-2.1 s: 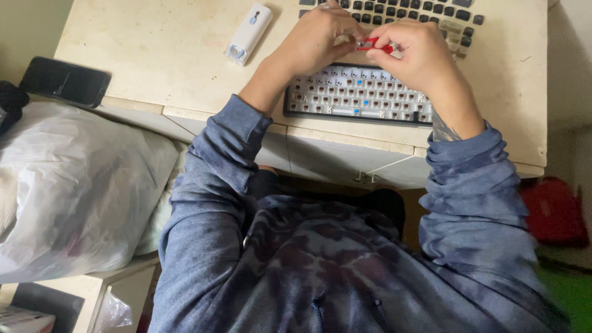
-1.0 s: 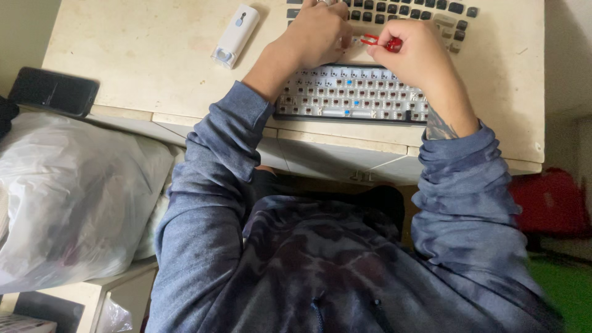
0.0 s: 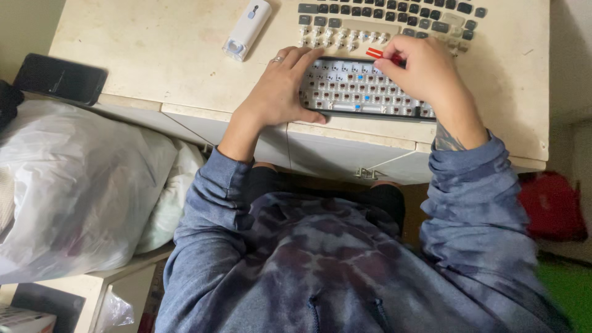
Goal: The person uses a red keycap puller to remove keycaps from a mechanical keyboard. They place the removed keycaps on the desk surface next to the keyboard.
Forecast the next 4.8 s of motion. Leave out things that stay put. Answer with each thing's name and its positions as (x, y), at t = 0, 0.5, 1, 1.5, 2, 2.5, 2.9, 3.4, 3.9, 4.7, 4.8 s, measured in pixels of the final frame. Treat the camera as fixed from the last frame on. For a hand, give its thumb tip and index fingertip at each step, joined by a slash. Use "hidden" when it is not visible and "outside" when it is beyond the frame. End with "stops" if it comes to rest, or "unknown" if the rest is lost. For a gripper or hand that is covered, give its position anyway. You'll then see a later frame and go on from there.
red keycap puller: (383, 56) (392, 62) (367, 80) (359, 77) (357, 78) (365, 68) (378, 52) (384, 48) (392, 59) (398, 51) (399, 50)
brown-stem keyboard switch: (351, 77) (351, 77) (351, 77) (351, 77) (349, 79) (354, 69) (367, 52) (370, 46) (373, 56) (379, 53) (379, 51)
left hand: (321, 123)/(321, 48) (331, 130)/(323, 57) (341, 124)/(330, 59) (341, 125)/(331, 57) (341, 125)/(331, 57) (340, 125)/(331, 58) (347, 65)/(356, 47) (363, 51)/(369, 40) (365, 67)/(369, 54) (373, 60)/(375, 47) (374, 59)/(376, 46)
right hand: (377, 64)/(385, 58) (383, 70)/(392, 64) (361, 87)/(373, 79) (356, 86)/(363, 77) (355, 86)/(363, 78) (361, 76)/(368, 69) (378, 59)/(386, 58) (382, 57)/(392, 54) (378, 64)/(399, 66) (387, 56)/(409, 60) (387, 53)/(409, 58)

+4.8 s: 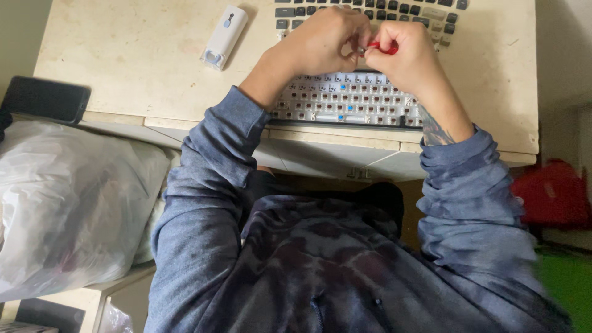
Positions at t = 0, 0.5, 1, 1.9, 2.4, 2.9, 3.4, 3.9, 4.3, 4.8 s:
red keycap puller: (381, 47) (380, 45) (383, 45) (360, 55) (355, 79) (349, 76) (356, 66) (359, 53) (364, 49) (375, 49)
brown-stem keyboard switch: (361, 50) (360, 46) (352, 45) (337, 43) stops
blue-stem keyboard switch: (343, 87) (343, 87) (343, 87) (343, 87) (343, 87) (343, 87) (342, 68) (344, 53) (350, 49) (357, 53)
left hand: (356, 59)/(357, 45) (351, 54)/(360, 37) (348, 47)/(354, 34) (309, 64)/(310, 50) (331, 123)/(321, 76) (329, 125)/(322, 78) (332, 125)/(323, 83) (330, 61)/(333, 40) (342, 54)/(344, 41) (350, 59)/(350, 46)
right hand: (370, 51)/(392, 55) (371, 51)/(395, 54) (377, 50)/(395, 56) (353, 62)/(367, 58) (350, 89)/(361, 79) (344, 85)/(351, 76) (349, 75)/(355, 64) (356, 60)/(369, 62) (361, 58)/(373, 58) (366, 53)/(382, 53)

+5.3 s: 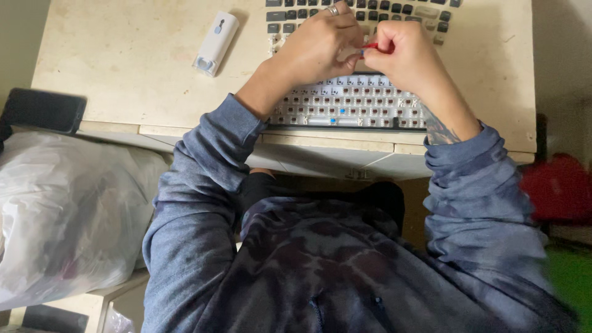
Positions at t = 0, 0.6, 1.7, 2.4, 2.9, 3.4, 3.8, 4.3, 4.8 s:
red keycap puller: (375, 46) (377, 51) (373, 25) (374, 25) (348, 19) (293, 32) (287, 35) (311, 18) (303, 35)
blue-stem keyboard switch: (361, 53) hidden (348, 47) (348, 47) hidden hidden hidden hidden hidden
left hand: (354, 61)/(358, 44) (346, 48)/(347, 37) (281, 31)/(282, 25) (270, 21)/(274, 14) (278, 45)/(276, 32) (276, 52)/(270, 36) (275, 50)/(270, 39) (276, 39)/(273, 29) (268, 35)/(271, 28)
right hand: (367, 54)/(391, 56) (368, 56)/(394, 58) (362, 36)/(376, 37) (364, 38)/(375, 35) (345, 29)/(341, 14) (293, 48)/(298, 39) (287, 49)/(292, 40) (315, 31)/(312, 25) (301, 50)/(307, 39)

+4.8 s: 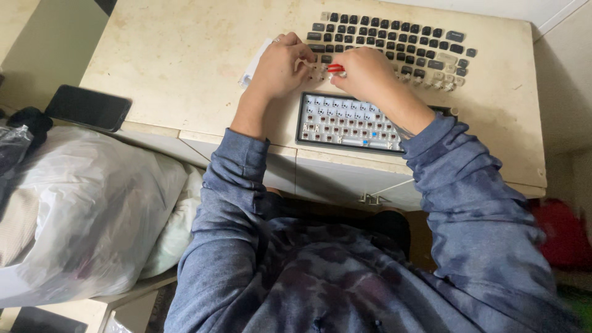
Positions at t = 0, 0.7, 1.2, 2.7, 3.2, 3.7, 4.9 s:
red keycap puller: (336, 68) (336, 69) (353, 62) (360, 70) (370, 64) (373, 72) (383, 74)
right hand: (333, 81)/(338, 73) (329, 82)/(334, 71) (348, 72)/(351, 66) (357, 85)/(361, 74) (368, 77)/(368, 65) (368, 88)/(375, 76) (377, 87)/(384, 76)

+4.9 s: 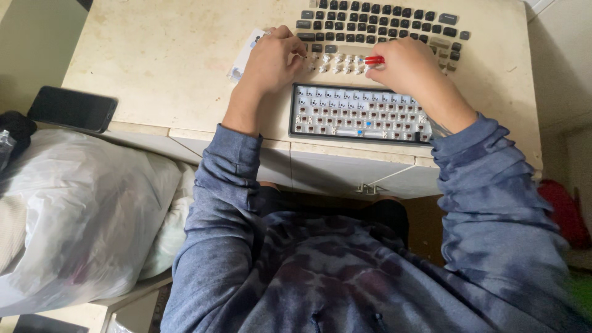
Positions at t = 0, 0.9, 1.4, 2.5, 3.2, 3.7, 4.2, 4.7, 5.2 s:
red keycap puller: (375, 60) (361, 62) (375, 60) (392, 100) (387, 105) (382, 107) (376, 107) (371, 104) (370, 100)
left hand: (298, 60)/(300, 54) (297, 60)/(300, 55) (298, 61)/(301, 55) (333, 91)/(338, 84) (351, 147)/(348, 78) (347, 149)/(343, 79) stops
right hand: (369, 74)/(376, 63) (356, 76)/(363, 65) (368, 77)/(376, 62) (382, 108)/(385, 95) (379, 110)/(385, 101) (385, 106)/(387, 102) (378, 111)/(378, 103) (371, 105)/(375, 94) (374, 106)/(378, 91)

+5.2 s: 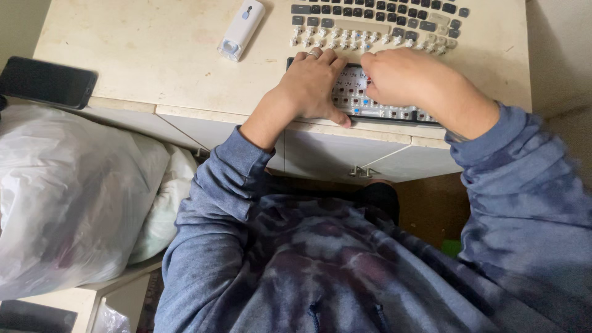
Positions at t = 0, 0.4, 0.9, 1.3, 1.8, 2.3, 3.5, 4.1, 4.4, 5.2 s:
red keycap puller: (369, 80) (372, 78) (398, 50) (383, 44) (389, 49) (388, 50) (395, 63) (397, 59) (408, 43) (401, 47)
brown-stem keyboard switch: (368, 82) (371, 80) (385, 55) (370, 47) hidden hidden (378, 49) (376, 45) (389, 38) (386, 50)
left hand: (344, 131)/(341, 62) (345, 131)/(342, 61) (349, 125)/(341, 52) (342, 88)/(339, 44) (337, 90)/(328, 52) (339, 90)/(332, 53) (369, 49)/(366, 48) (365, 49)/(365, 47) (363, 39)/(364, 18) (349, 22)/(348, 15)
right hand: (373, 87)/(377, 71) (374, 84)/(379, 70) (392, 59)/(395, 45) (375, 51)/(378, 42) (382, 55)/(382, 49) (382, 57)/(382, 49) (386, 60)/(393, 57) (376, 54)/(382, 40) (385, 46)/(393, 36) (383, 58)/(392, 50)

